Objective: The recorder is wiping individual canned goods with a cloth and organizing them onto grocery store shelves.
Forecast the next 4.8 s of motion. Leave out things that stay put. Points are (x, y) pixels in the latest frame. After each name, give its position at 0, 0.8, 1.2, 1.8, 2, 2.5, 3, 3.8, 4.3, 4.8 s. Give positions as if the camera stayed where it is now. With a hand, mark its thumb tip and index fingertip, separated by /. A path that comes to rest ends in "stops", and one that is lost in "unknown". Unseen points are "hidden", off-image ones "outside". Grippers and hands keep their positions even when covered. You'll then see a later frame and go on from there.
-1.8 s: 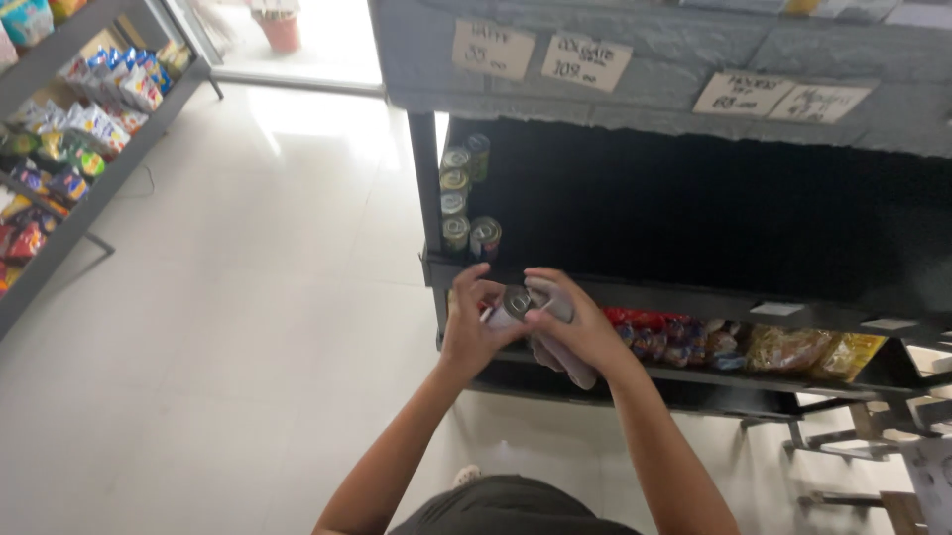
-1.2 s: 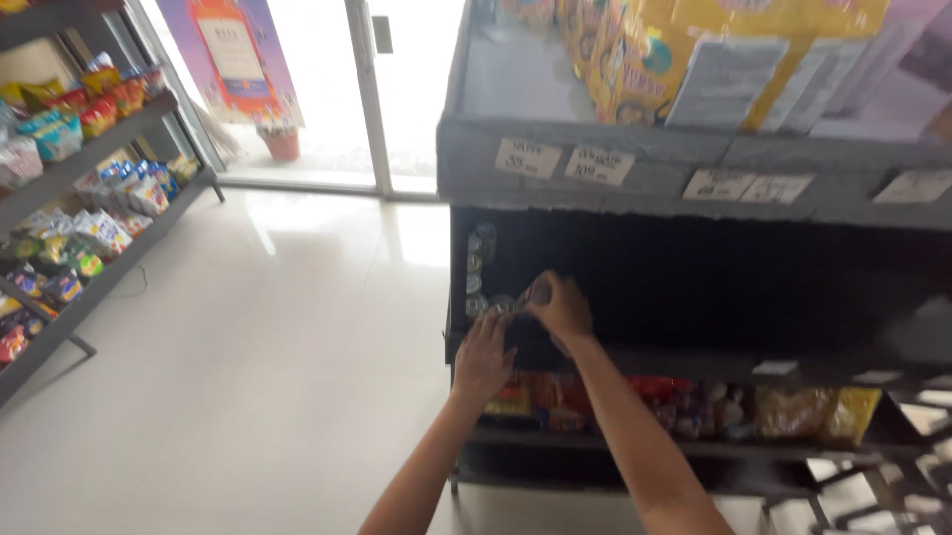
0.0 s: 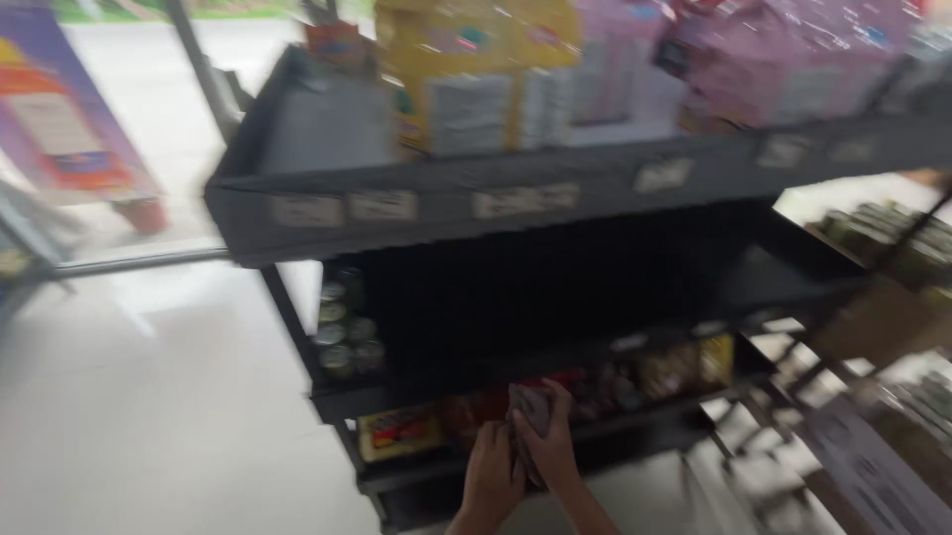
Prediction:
grey-purple cleaning cloth: (530, 421) (777, 471) (909, 448) outside outside outside outside outside outside outside
left hand: (517, 448)/(507, 422) (768, 463)/(769, 447) (895, 450)/(893, 430) outside outside outside outside outside outside outside
right hand: (525, 412)/(539, 380) outside outside outside outside outside outside outside outside outside

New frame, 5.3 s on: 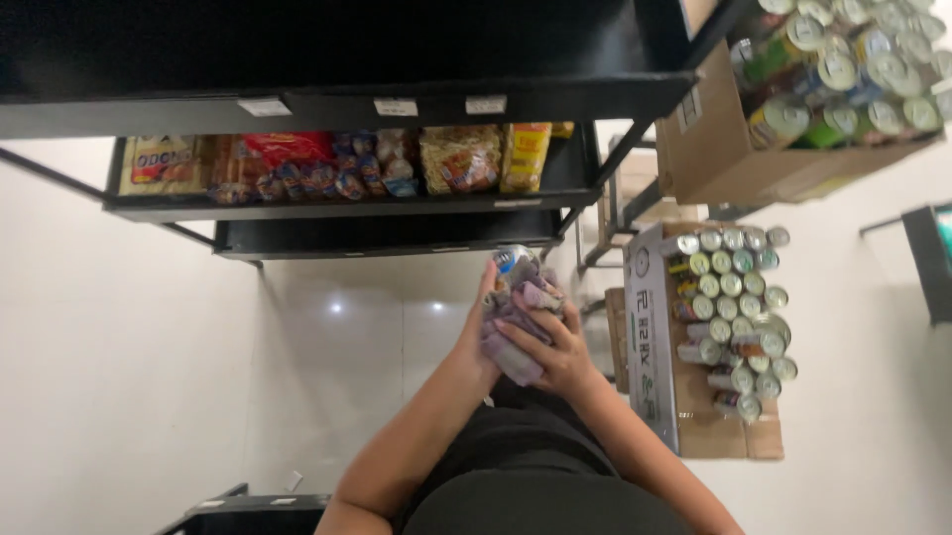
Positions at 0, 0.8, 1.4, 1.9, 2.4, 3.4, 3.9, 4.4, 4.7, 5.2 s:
grey-purple cleaning cloth: (521, 327) (306, 284) outside outside outside outside outside outside (32, 163) (132, 229)
blue-label tuna can: (510, 267) (116, 315) outside outside outside outside outside outside outside outside
left hand: (488, 260)/(545, 276) (270, 277)/(217, 269) outside outside outside outside outside outside outside (46, 217)/(61, 207)
right hand: (506, 357)/(499, 324) (289, 273)/(277, 268) outside outside outside outside outside outside outside (131, 206)/(143, 215)

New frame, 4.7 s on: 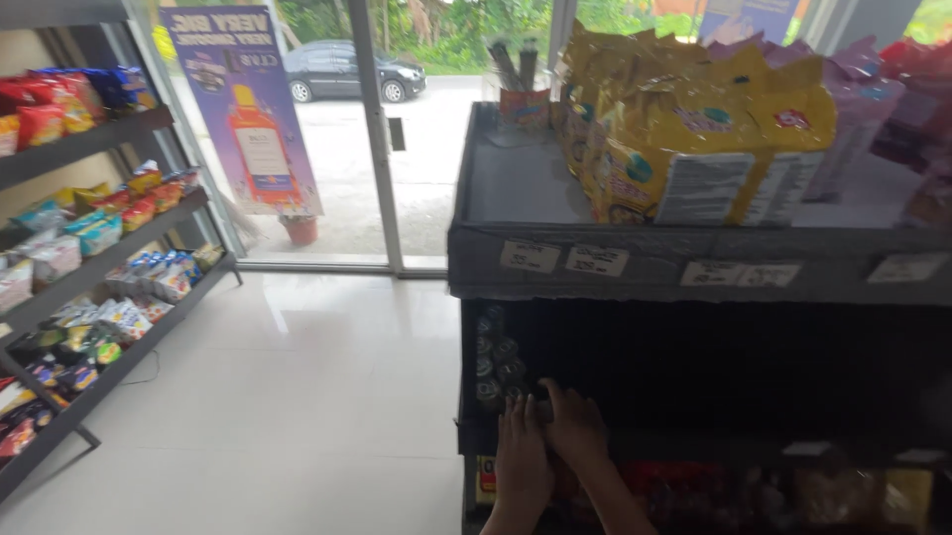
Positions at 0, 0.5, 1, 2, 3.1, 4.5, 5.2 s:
grey-purple cleaning cloth: (692, 533) outside outside outside outside outside outside
left hand: (541, 434)/(528, 396) outside outside outside outside outside outside
right hand: (536, 413)/(549, 382) outside outside outside outside outside outside

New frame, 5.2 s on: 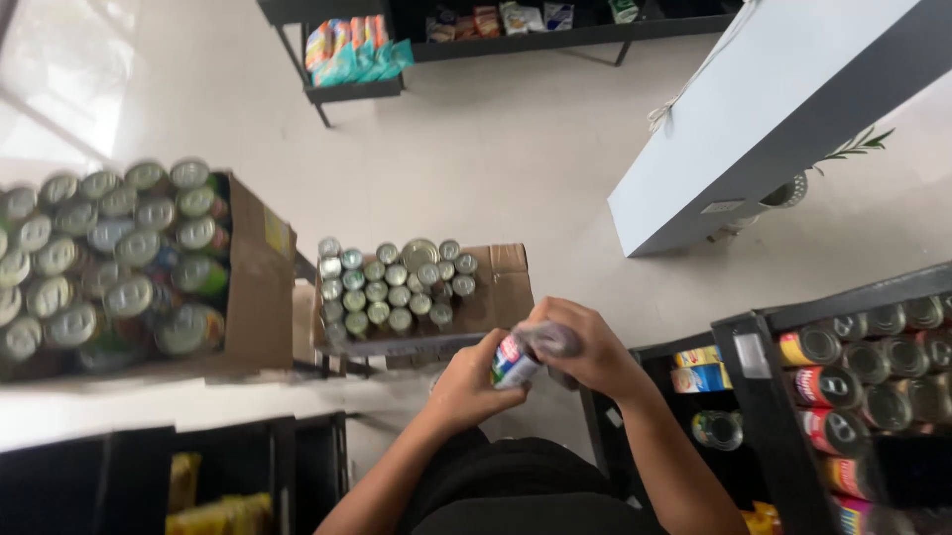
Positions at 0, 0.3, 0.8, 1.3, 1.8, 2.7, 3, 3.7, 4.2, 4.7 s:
grey-purple cleaning cloth: (553, 346) (562, 386) (521, 498) outside outside outside outside outside outside outside
555 tuna can with blue, green and white label: (513, 361) (520, 403) outside outside outside outside outside outside outside outside
left hand: (526, 391)/(514, 348) (540, 421)/(514, 379) (520, 527)/(520, 505) outside outside outside outside outside outside outside
right hand: (529, 348)/(527, 330) (540, 393)/(530, 370) (519, 516)/(497, 494) outside outside outside outside outside outside outside

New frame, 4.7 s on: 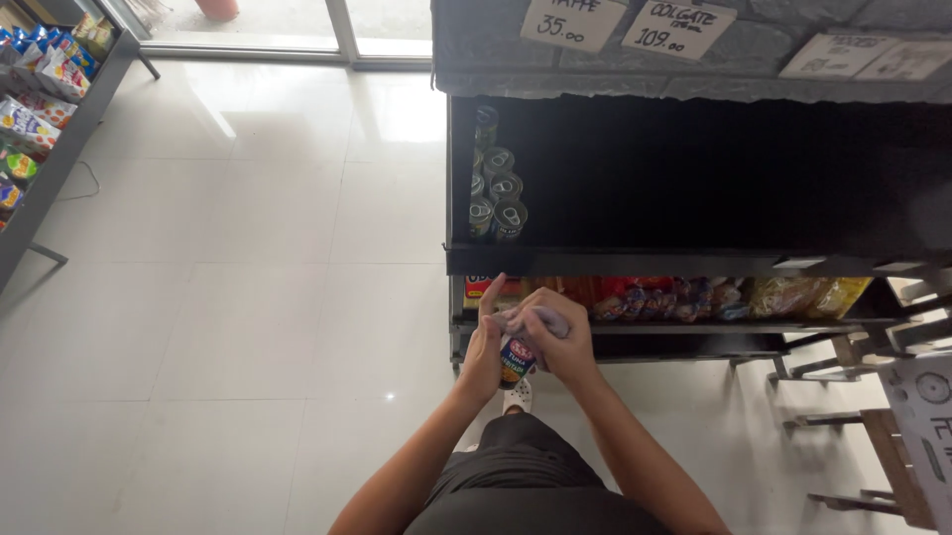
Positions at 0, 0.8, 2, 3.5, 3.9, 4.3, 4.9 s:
grey-purple cleaning cloth: (538, 322) (587, 279) hidden outside outside outside outside
555 tuna can with blue, green and white label: (515, 358) (566, 255) (510, 225) hidden hidden hidden hidden
left hand: (483, 317)/(497, 277) (508, 245)/(520, 216) (508, 261)/(501, 222) outside outside outside outside
right hand: (526, 315)/(518, 324) (564, 266)/(590, 229) (509, 234)/(538, 191) outside outside outside outside

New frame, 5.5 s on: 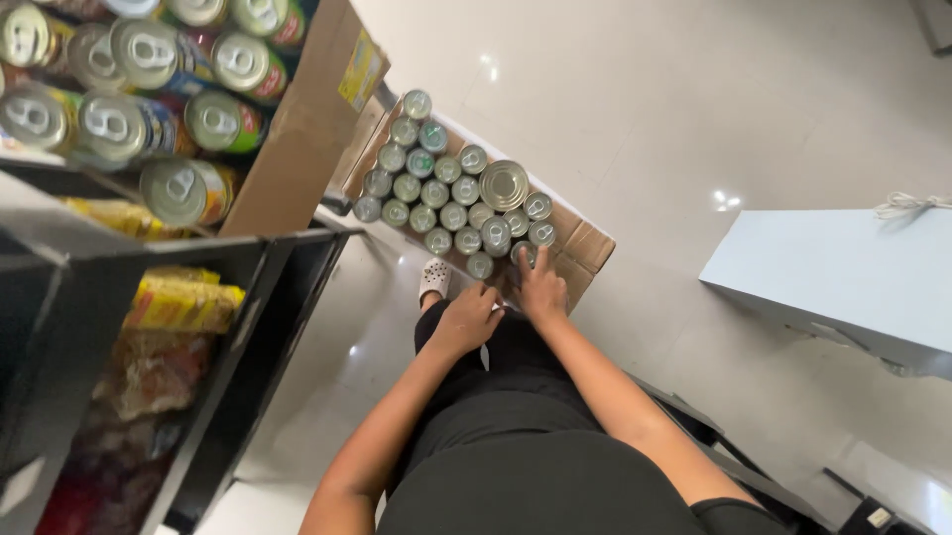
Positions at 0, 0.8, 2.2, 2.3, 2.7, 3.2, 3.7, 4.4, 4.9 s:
grey-purple cleaning cloth: (519, 278) (523, 327) (583, 350) (590, 362) outside outside outside outside outside
second 555 tuna can with blue, green and white label: (524, 256) (517, 295) (544, 312) (556, 328) (598, 464) outside outside outside outside
left hand: (502, 313)/(497, 301) (502, 316)/(507, 299) (540, 348)/(563, 316) (546, 360)/(571, 317) (611, 481)/(634, 456) outside outside outside outside
right hand: (511, 282)/(522, 246) (507, 304)/(531, 273) (571, 320)/(578, 317) (599, 328)/(603, 324) (657, 522)/(698, 532) outside outside outside outside

